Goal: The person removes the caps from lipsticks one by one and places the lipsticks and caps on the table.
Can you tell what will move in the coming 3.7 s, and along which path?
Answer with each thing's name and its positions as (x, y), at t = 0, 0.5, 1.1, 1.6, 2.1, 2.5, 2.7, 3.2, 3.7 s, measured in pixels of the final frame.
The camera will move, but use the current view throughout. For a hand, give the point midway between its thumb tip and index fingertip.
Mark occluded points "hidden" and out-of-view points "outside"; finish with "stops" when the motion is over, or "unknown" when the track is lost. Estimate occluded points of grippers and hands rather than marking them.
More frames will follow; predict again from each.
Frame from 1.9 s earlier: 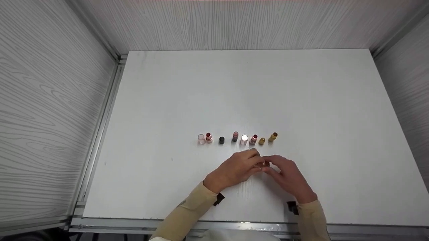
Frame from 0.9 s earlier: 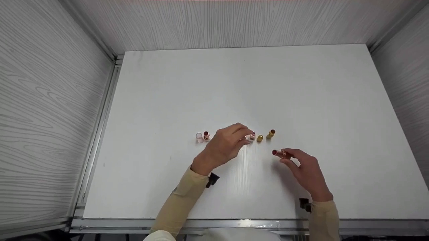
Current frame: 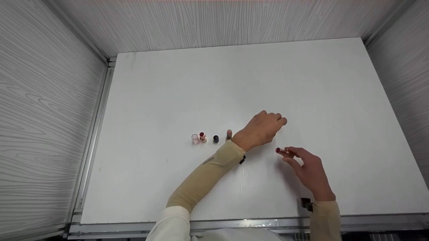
rose-gold lipstick tube: (285, 152) (285, 152) (284, 152) (278, 151) (276, 153) (282, 149) (286, 144) (292, 129) hidden
left hand: (275, 124) (275, 130) (275, 127) (274, 133) (267, 152) (275, 144) (282, 138) (289, 122) (286, 126)
right hand: (281, 152) (281, 151) (280, 152) (275, 151) (270, 152) (276, 148) (282, 144) (290, 143) (289, 144)

